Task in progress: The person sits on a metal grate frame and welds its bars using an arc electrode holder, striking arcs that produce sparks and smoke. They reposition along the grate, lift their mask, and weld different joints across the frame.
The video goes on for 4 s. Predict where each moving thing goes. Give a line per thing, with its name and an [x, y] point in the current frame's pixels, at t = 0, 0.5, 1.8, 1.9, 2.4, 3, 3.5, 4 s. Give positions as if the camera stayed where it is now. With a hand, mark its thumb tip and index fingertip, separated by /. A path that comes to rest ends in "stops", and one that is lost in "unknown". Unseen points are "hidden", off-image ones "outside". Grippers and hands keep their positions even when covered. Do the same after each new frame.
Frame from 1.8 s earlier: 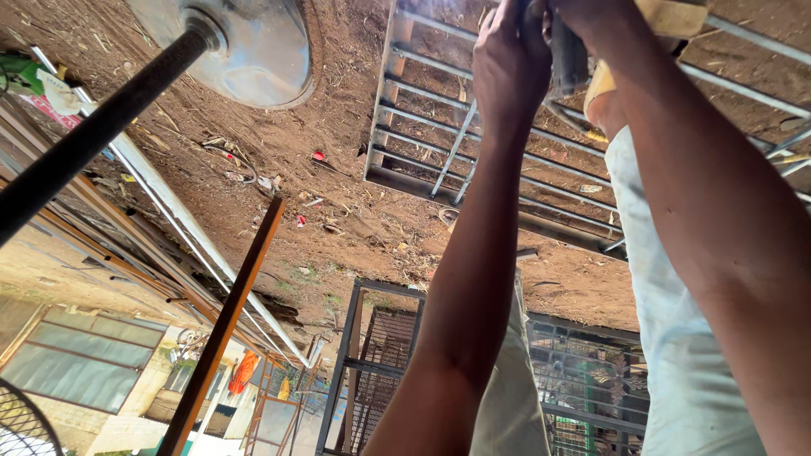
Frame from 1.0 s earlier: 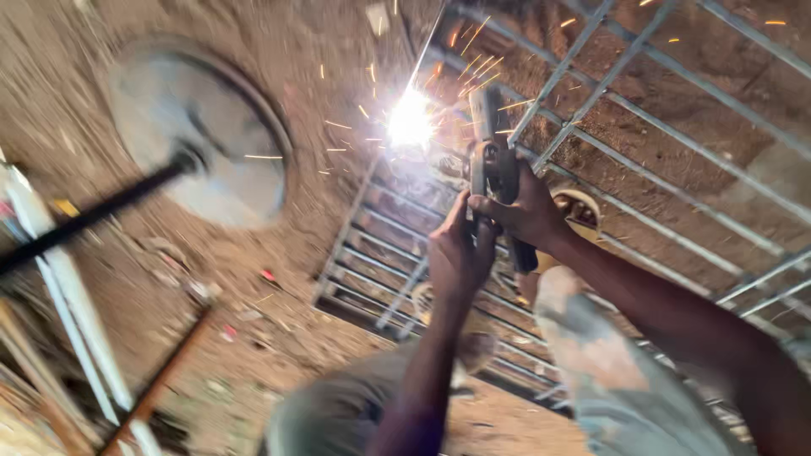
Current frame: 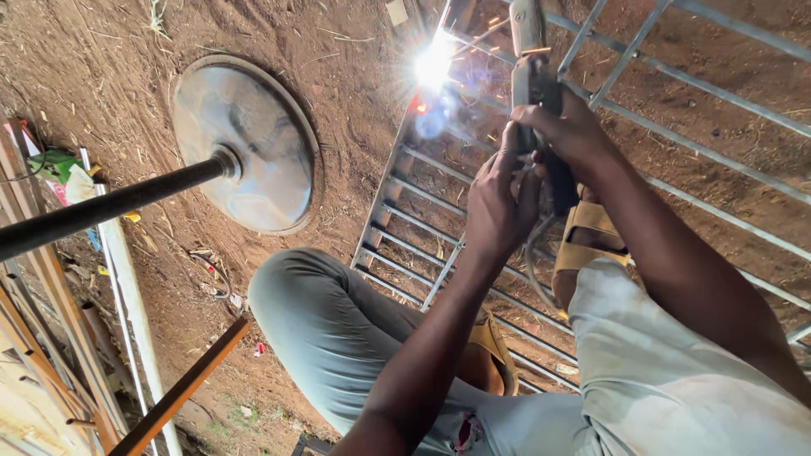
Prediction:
left hand: [538, 171]/[511, 122] [542, 181]/[514, 128] [532, 190]/[514, 132] [531, 193]/[514, 132] [536, 187]/[515, 132] [528, 187]/[508, 128] [524, 177]/[508, 132] [522, 168]/[516, 152]

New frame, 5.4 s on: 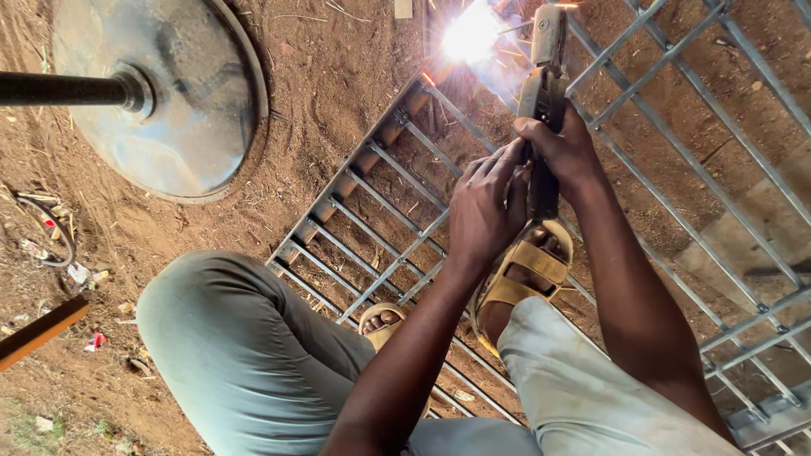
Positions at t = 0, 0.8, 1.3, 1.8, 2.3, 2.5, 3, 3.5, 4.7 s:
black welding electrode holder: [544, 104] [536, 105] [542, 110] [540, 113] [540, 113] [537, 114] [559, 82] [548, 86] [545, 80]
left hand: [523, 174]/[518, 138] [514, 177]/[512, 138] [517, 186]/[517, 141] [518, 188]/[516, 143] [522, 192]/[517, 144] [517, 187]/[509, 152] [535, 155]/[527, 111] [528, 154]/[522, 114] [528, 149]/[519, 114]
right hand: [522, 124]/[529, 102] [515, 125]/[521, 107] [522, 127]/[527, 111] [524, 131]/[531, 110] [521, 129]/[526, 128] [518, 134]/[521, 120] [537, 92]/[543, 78] [531, 90]/[529, 84] [528, 87]/[523, 76]

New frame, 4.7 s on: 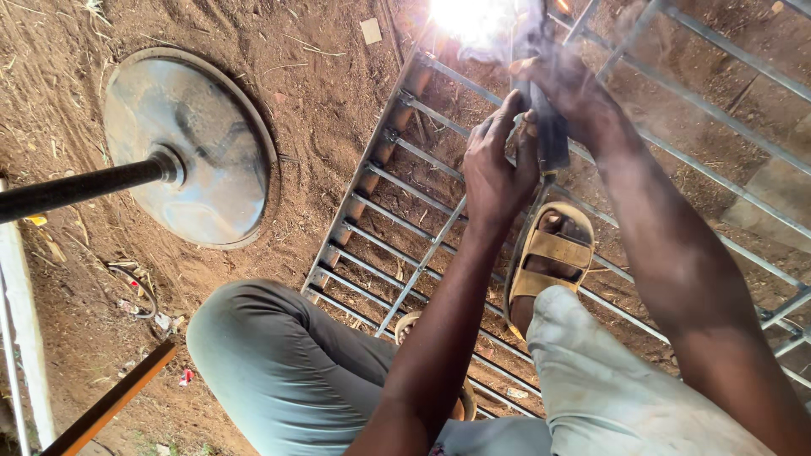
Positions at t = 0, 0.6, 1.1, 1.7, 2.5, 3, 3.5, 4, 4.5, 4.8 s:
black welding electrode holder: [537, 51] [535, 61] [534, 56] [527, 56] [547, 16] [546, 11] [554, 9] [549, 6] stops
left hand: [530, 126]/[514, 92] [527, 125]/[510, 95] [531, 118]/[516, 96] [517, 127]/[500, 98] [532, 89]/[509, 51] [545, 87]/[517, 47] [542, 76]/[519, 47] [537, 84]/[512, 54] stops
right hand: [522, 62]/[518, 51] [517, 76]/[505, 70] [510, 90]/[507, 66] [502, 78]/[502, 68] [519, 24]/outside [520, 10]/outside [518, 5]/outside outside [510, 5]/[513, 4] [506, 15]/[512, 12]

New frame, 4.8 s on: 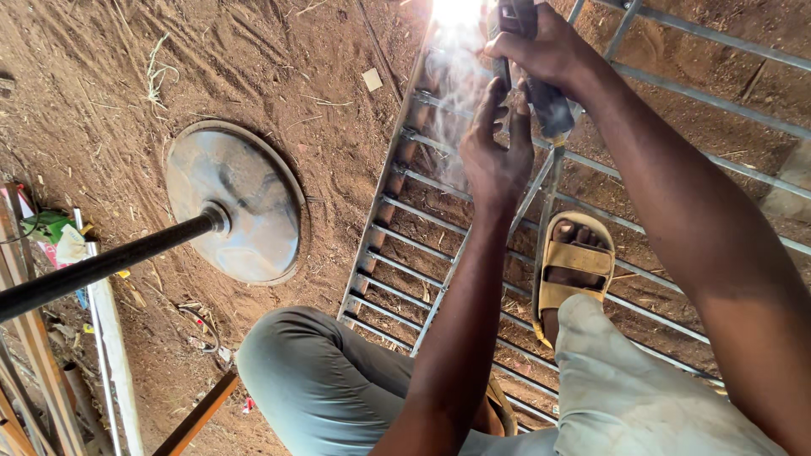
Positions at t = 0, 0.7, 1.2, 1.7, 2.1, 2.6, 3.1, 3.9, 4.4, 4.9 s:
black welding electrode holder: [522, 35] [522, 35] [520, 36] [521, 50] [573, 201] [472, 133] outside outside outside outside
left hand: [522, 107]/[493, 77] [524, 107]/[498, 78] [520, 111]/[493, 83] [511, 117]/[490, 89] [543, 274]/[522, 247] [437, 197]/[432, 204] [493, 53]/[481, 33] [555, 19]/outside [537, 38]/[475, 27] [527, 37]/[470, 25]
right hand: [486, 46]/[494, 41] [487, 47]/[488, 37] [483, 55]/[486, 31] [494, 59]/[513, 23] [540, 230]/[558, 196] [427, 168]/[468, 126] [496, 32]/[526, 28] [494, 22]/[533, 13] [483, 25]/[527, 7] [477, 22]/outside

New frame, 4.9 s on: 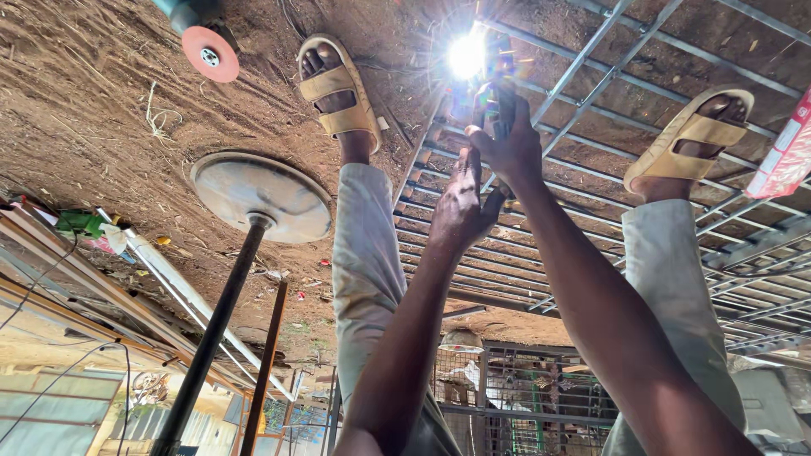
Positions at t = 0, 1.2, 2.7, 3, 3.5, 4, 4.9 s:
black welding electrode holder: [495, 104] [491, 107] [510, 70] [513, 65] [512, 73] stops
left hand: [507, 187]/[466, 141] [488, 169]/[462, 131] [515, 116]/[493, 102] [517, 102]/[505, 112] [519, 114]/[499, 106] [515, 104]/[496, 101] [504, 108]/[495, 106]
right hand: [470, 131]/[504, 94] [456, 126]/[503, 95] [475, 88]/[507, 61] [476, 87]/[500, 61] [478, 90]/[516, 60] [496, 80]/[513, 37] [476, 83]/[511, 39]

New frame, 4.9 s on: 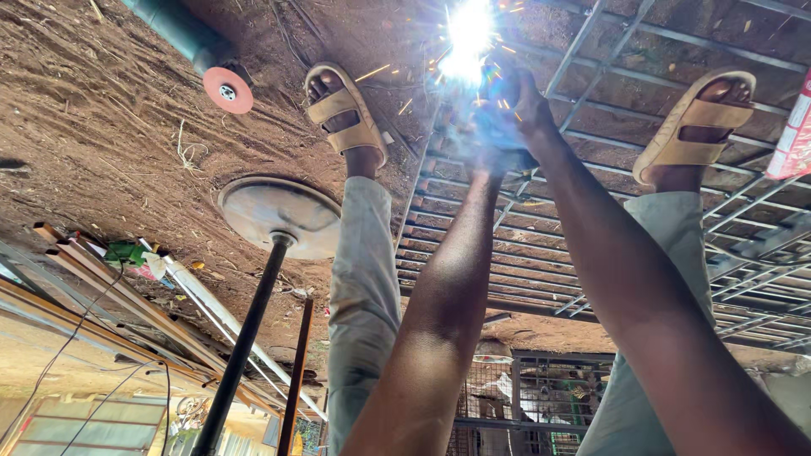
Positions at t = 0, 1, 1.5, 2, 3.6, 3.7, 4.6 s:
black welding electrode holder: [501, 82] [500, 78] [499, 82] [520, 74] outside outside outside
red and white electrode box: [795, 134] [795, 134] [795, 134] [795, 134] outside outside hidden
left hand: [500, 112]/[493, 111] [506, 122]/[491, 122] [509, 129]/[490, 124] [512, 130]/[496, 117] outside outside unknown
right hand: [467, 91]/[496, 47] [459, 107]/[509, 66] [459, 104]/[514, 79] [489, 90]/[519, 68] outside outside outside

